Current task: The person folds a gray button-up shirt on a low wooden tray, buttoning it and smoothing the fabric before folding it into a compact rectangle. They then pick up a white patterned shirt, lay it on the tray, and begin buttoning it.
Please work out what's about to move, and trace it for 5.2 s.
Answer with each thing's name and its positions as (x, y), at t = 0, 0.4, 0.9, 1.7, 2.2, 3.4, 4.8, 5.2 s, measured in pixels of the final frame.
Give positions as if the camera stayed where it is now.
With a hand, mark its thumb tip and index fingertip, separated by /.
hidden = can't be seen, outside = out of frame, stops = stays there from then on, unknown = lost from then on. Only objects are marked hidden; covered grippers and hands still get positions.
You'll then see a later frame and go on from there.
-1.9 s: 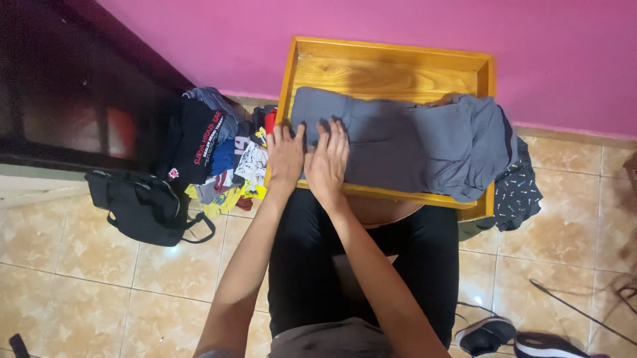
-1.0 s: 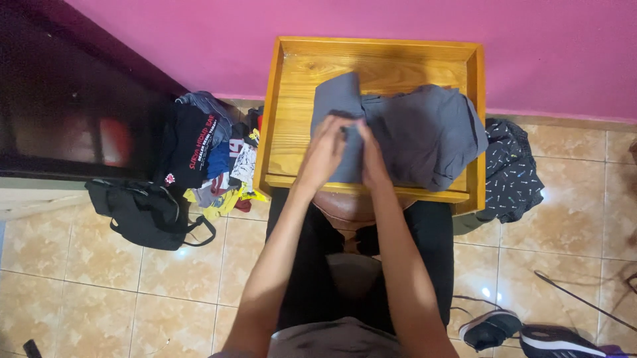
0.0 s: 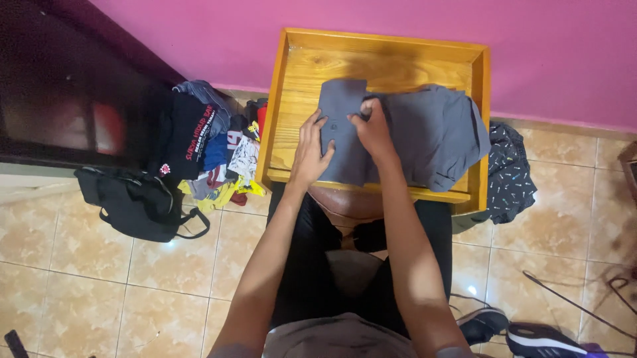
gray button-up shirt: (400, 134) (400, 130) (396, 133) (394, 133) (397, 131) (396, 130) (412, 127) (404, 127)
left hand: (332, 140)/(327, 116) (333, 138)/(332, 118) (332, 128)/(333, 122) (334, 123)/(335, 125) (332, 129)/(331, 126) (333, 119)/(333, 121) (411, 149)/(423, 114) (412, 101)/(421, 82)
right hand: (348, 114)/(361, 108) (355, 111)/(371, 101) (335, 147)/(339, 136) (336, 150)/(336, 137) (336, 152)/(336, 138) (338, 150)/(338, 138) (433, 142)/(446, 126) (428, 146)/(439, 127)

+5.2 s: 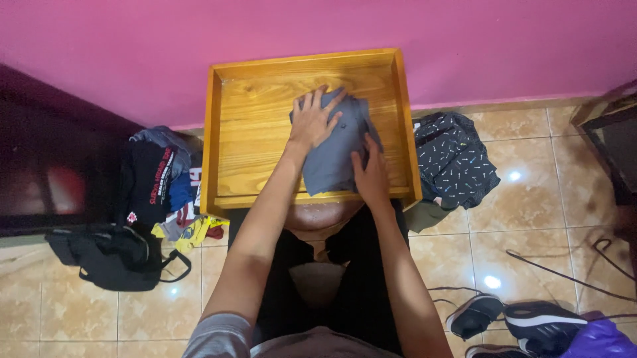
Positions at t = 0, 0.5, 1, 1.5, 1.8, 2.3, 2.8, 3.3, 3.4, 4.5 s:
left hand: (341, 114)/(345, 95) (341, 146)/(343, 135) (344, 140)/(346, 129) (343, 141)/(342, 139) (344, 141)/(342, 142) (344, 140)/(341, 142) (344, 138)/(342, 139) (311, 149)/(310, 140) (309, 150)/(304, 144) (307, 148)/(307, 149)
right hand: (358, 153)/(366, 134) (343, 159)/(347, 140) (342, 159)/(346, 149) (342, 159)/(345, 144) (343, 159)/(345, 144) (345, 159)/(345, 143) (344, 160)/(345, 143) (345, 159)/(346, 143) (338, 167)/(335, 151) (318, 166)/(313, 155)

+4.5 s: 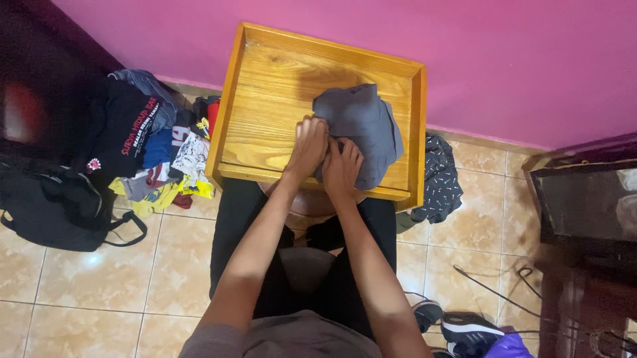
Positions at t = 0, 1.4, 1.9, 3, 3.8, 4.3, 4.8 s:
gray button-up shirt: (358, 134) (362, 133) (362, 133) (360, 135) (361, 130) (301, 136) (300, 142)
left hand: (326, 133)/(326, 133) (328, 134)/(325, 132) (332, 130)/(330, 129) (324, 139)/(327, 133) (324, 137)/(316, 124) (322, 145)/(318, 120) (317, 139)/(322, 126)
right hand: (331, 152)/(329, 141) (332, 153)/(333, 142) (331, 152)/(334, 144) (332, 153)/(335, 145) (314, 166)/(337, 137) (346, 152)/(354, 133) (319, 152)/(324, 145)

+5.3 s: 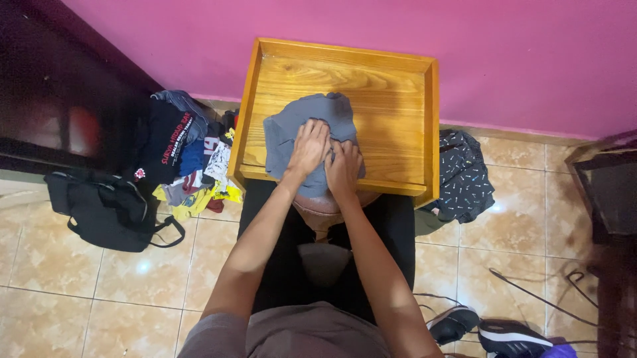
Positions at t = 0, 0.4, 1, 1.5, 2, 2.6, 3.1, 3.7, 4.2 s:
left hand: (329, 135)/(327, 133) (327, 141)/(328, 131) (323, 135)/(324, 131) (319, 133)/(323, 131) (304, 144)/(301, 134) (292, 146)/(288, 137) (292, 138)/(293, 139) (291, 134)/(297, 131) (292, 136)/(292, 139)
right hand: (330, 154)/(332, 148) (331, 153)/(332, 150) (328, 153)/(333, 147) (329, 152)/(330, 143) (329, 155)/(330, 144) (304, 157)/(304, 144) (304, 155)/(302, 147) stops

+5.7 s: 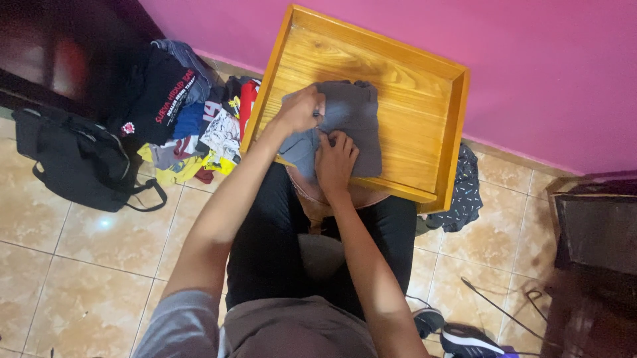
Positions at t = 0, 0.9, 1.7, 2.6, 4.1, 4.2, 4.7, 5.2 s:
gray button-up shirt: (334, 127) (329, 129) (473, 200) stops
white patterned shirt: (223, 135) (223, 135) (223, 135) (223, 135) (165, 211) (168, 216) (253, 174) (355, 209)
left hand: (322, 119)/(321, 114) (384, 133)/(343, 120) (386, 174)/(389, 157) (224, 161)/(223, 160) (128, 165)/(140, 142) (107, 170)/(131, 146) (131, 184)/(107, 160) (341, 172)/(347, 156)
right hand: (322, 147)/(320, 139) (423, 150)/(431, 145) (511, 212)/(510, 206) (259, 132)/(254, 127) (194, 180)/(162, 142) (194, 199)/(173, 173) (329, 231)/(338, 196) (356, 212)/(375, 126)

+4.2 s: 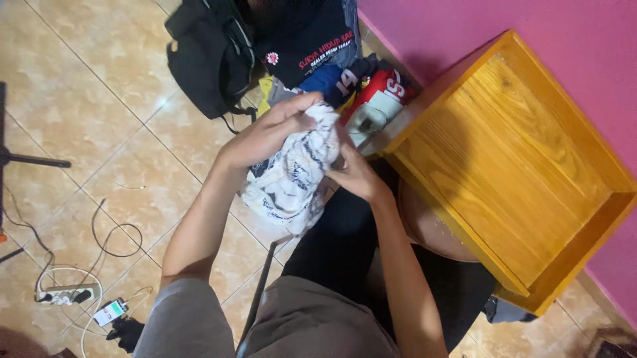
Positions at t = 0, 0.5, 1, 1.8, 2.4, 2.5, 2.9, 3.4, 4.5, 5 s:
white patterned shirt: (294, 171) (440, 207) (521, 303) (610, 280) (600, 236) (540, 208) (486, 203) (491, 207) (489, 205) (482, 207)
left hand: (305, 120)/(329, 105) (418, 196)/(416, 164) (608, 295)/(620, 281) (478, 237)/(497, 231) outside outside (500, 182)/(519, 159) (418, 135)/(430, 122) (381, 142)/(387, 137) (390, 152)/(374, 148)
right hand: (325, 170)/(323, 137) (527, 327)/(563, 303) (607, 349)/outside outside outside outside (539, 300)/(553, 307) (576, 313)/(588, 315) (595, 265)/(592, 263) (567, 286)/(573, 289)

